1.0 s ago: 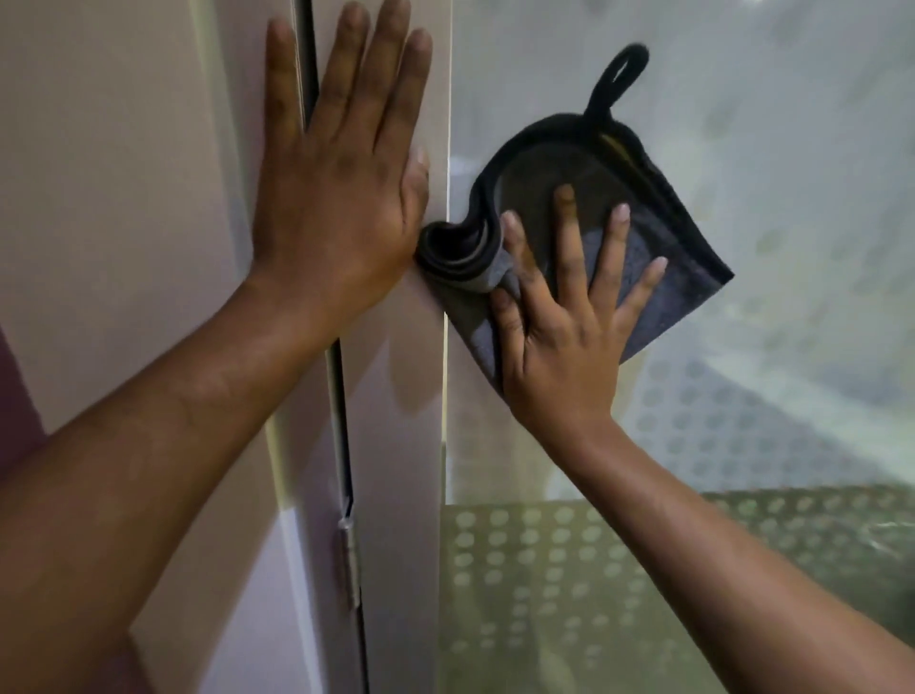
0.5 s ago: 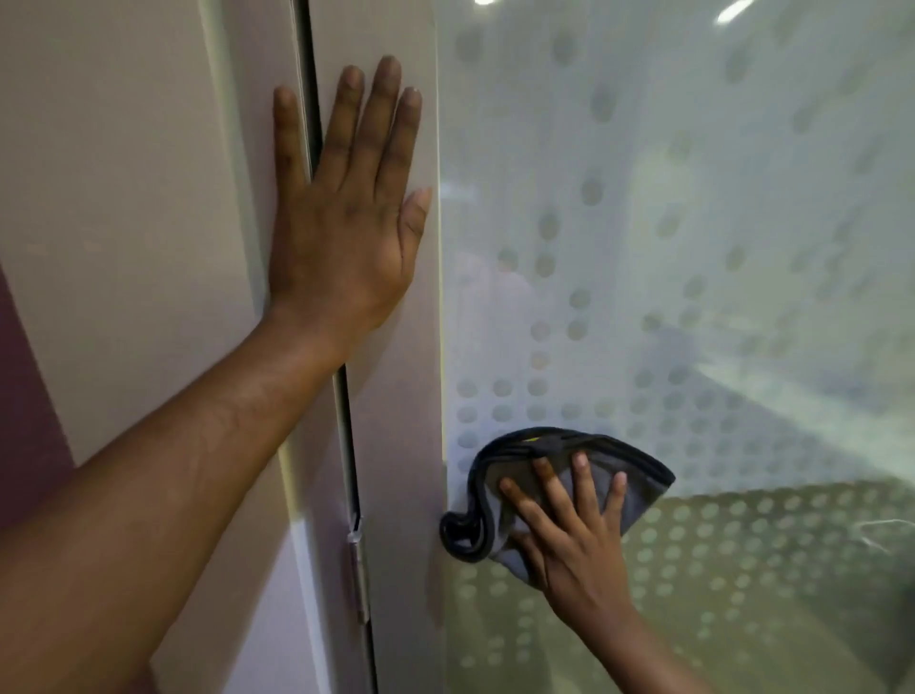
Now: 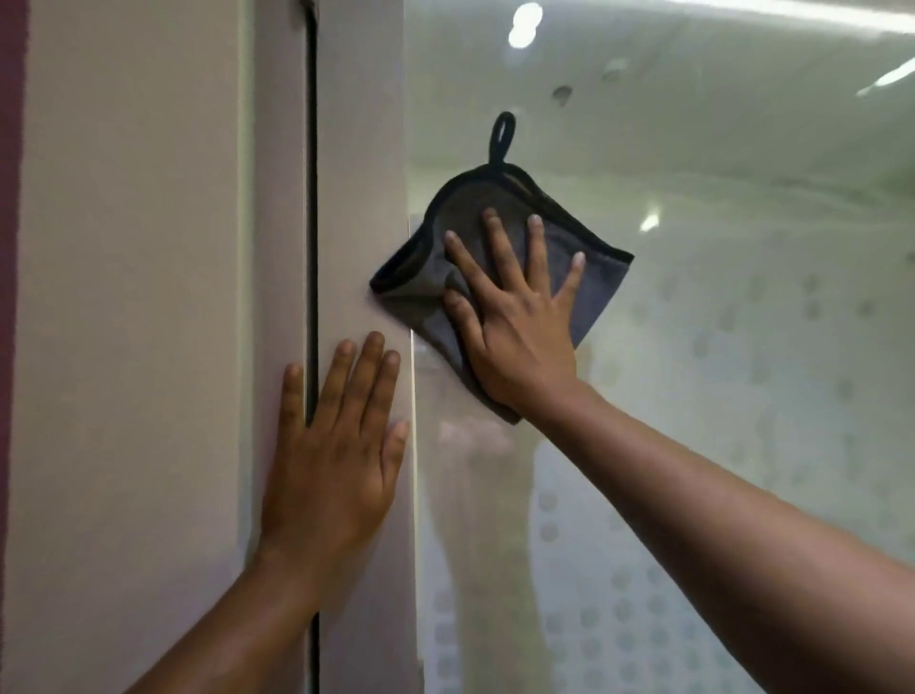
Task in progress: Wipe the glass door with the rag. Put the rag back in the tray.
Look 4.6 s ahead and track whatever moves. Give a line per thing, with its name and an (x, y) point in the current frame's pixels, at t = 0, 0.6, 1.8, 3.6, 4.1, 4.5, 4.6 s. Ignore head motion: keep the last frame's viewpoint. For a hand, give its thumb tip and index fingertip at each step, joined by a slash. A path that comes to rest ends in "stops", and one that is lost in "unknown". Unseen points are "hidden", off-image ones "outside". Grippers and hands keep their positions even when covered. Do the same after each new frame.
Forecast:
gray rag with black trim: (503, 275) (777, 270) (689, 558) hidden hidden hidden hidden
left hand: (394, 418)/(382, 348) (434, 416)/(401, 343) (436, 406)/(400, 338) unknown
right hand: (455, 290)/(458, 233) (743, 264)/(769, 227) (646, 589)/(640, 534) unknown

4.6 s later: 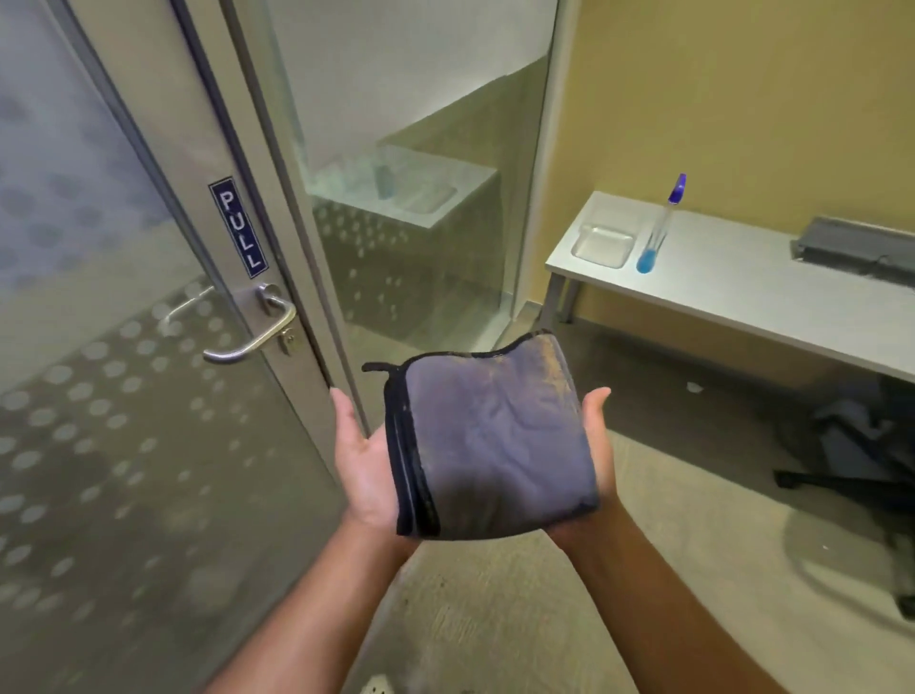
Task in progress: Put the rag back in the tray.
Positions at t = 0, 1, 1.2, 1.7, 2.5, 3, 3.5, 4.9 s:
gray rag with black trim: (490, 439) (531, 277) (560, 277) (624, 236) (617, 149) (611, 179) (613, 213) (609, 212)
spray bottle with blue nozzle: (658, 233) (658, 233) (658, 233) (658, 233) (658, 233) (658, 233) (658, 233) (667, 205)
left hand: (378, 372)/(466, 386) (509, 220)/(559, 236) (548, 210)/(560, 239) (621, 206)/(619, 214) (609, 131)/(603, 138) (597, 168)/(589, 170) (607, 195)/(592, 202) (584, 225)/(579, 226)
right hand: (654, 374)/(541, 369) (548, 226)/(531, 262) (555, 238)/(548, 237) (629, 213)/(627, 214) (629, 146)/(636, 146) (625, 182)/(626, 177) (628, 215)/(624, 215) (663, 207)/(657, 200)

